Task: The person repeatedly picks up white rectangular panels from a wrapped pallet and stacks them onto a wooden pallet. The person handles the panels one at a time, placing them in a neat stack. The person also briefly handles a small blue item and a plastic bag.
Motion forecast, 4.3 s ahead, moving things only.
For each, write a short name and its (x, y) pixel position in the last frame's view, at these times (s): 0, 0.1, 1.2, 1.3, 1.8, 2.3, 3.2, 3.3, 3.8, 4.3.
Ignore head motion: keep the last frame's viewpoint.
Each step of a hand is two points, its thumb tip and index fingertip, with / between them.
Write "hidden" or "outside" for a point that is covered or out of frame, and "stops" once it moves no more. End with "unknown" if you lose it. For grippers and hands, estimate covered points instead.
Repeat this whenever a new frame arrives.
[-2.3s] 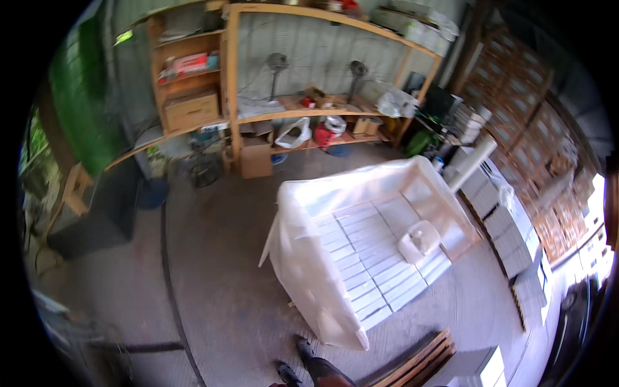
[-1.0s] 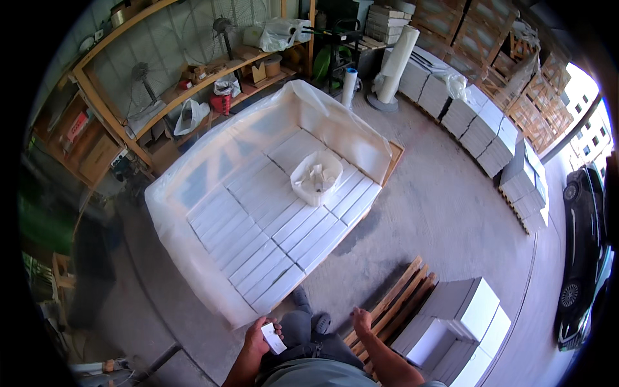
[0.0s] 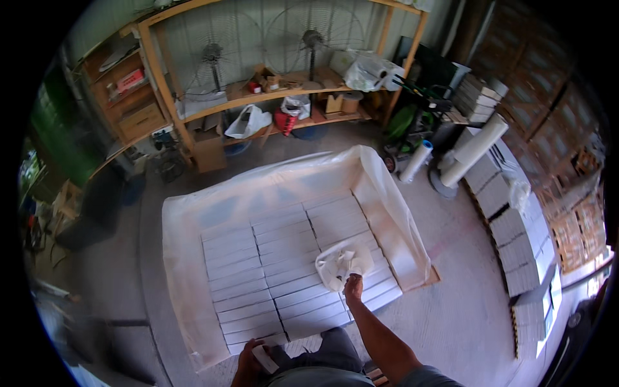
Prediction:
stack of white printed labels: (265, 359) (272, 364) (265, 302) (266, 300) (273, 294) (271, 289) (278, 289) (278, 290) (279, 309) (276, 307)
left hand: (250, 341)/(261, 343) (256, 346)/(267, 347) (236, 282)/(259, 278) (236, 281)/(258, 277) (251, 291)/(262, 286) (247, 291)/(259, 283) (266, 301)/(266, 288) (265, 301)/(267, 289) (262, 298)/(283, 301) (270, 302)/(287, 306)
right hand: (348, 277)/(348, 275) (346, 267)/(346, 266) (275, 323)/(280, 297) (275, 321)/(279, 294) (284, 309)/(282, 282) (290, 293)/(284, 285) (297, 282)/(291, 273) (296, 281)/(290, 273) (292, 294)/(285, 286) (291, 299)/(284, 290)

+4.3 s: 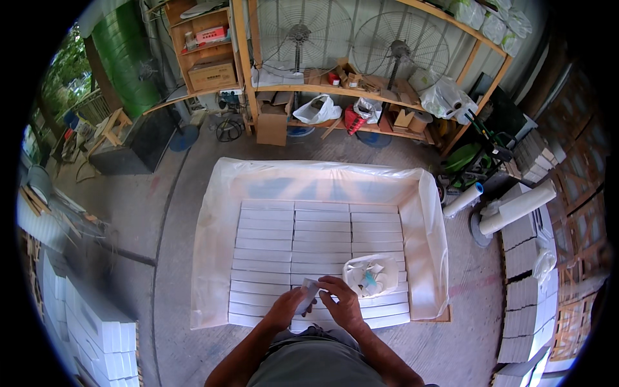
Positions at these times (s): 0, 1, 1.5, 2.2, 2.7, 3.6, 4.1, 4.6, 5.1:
stack of white printed labels: (307, 296) (305, 297) (306, 297) (307, 298) (303, 316) (337, 285) (319, 295) (315, 291) (312, 294)
small white paper band: hidden hidden hidden hidden hidden (294, 308) (291, 282) stops
left hand: (303, 289)/(315, 298) (300, 289)/(312, 298) (302, 292)/(313, 298) (300, 289)/(312, 297) (307, 298)/(318, 316) (296, 298)/(303, 306) (289, 293)/(298, 298) (306, 292)/(313, 295) (300, 288)/(313, 295)
right hand: (324, 293)/(322, 283) (318, 298)/(321, 289) (318, 297)/(319, 284) (315, 298)/(320, 290) (316, 308)/(317, 301) (351, 283)/(349, 282) (332, 290)/(331, 289) (332, 280)/(329, 281) (326, 284)/(325, 283)

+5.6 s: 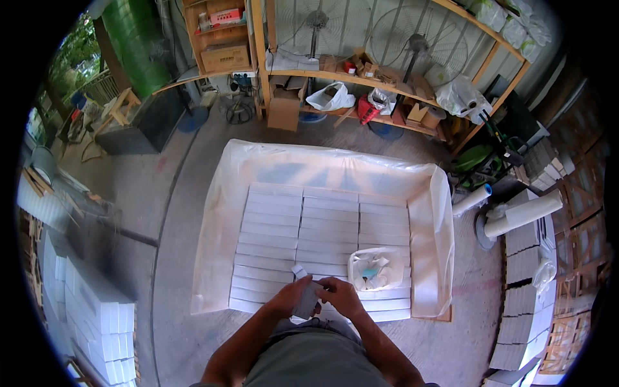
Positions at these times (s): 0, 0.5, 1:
stack of white printed labels: (308, 300) (316, 276) (336, 260)
left hand: (308, 276)/(321, 295) (313, 251)/(333, 259) (326, 235)/(347, 239)
right hand: (320, 291)/(319, 285) (348, 264)/(348, 261) (341, 278)/(337, 278)

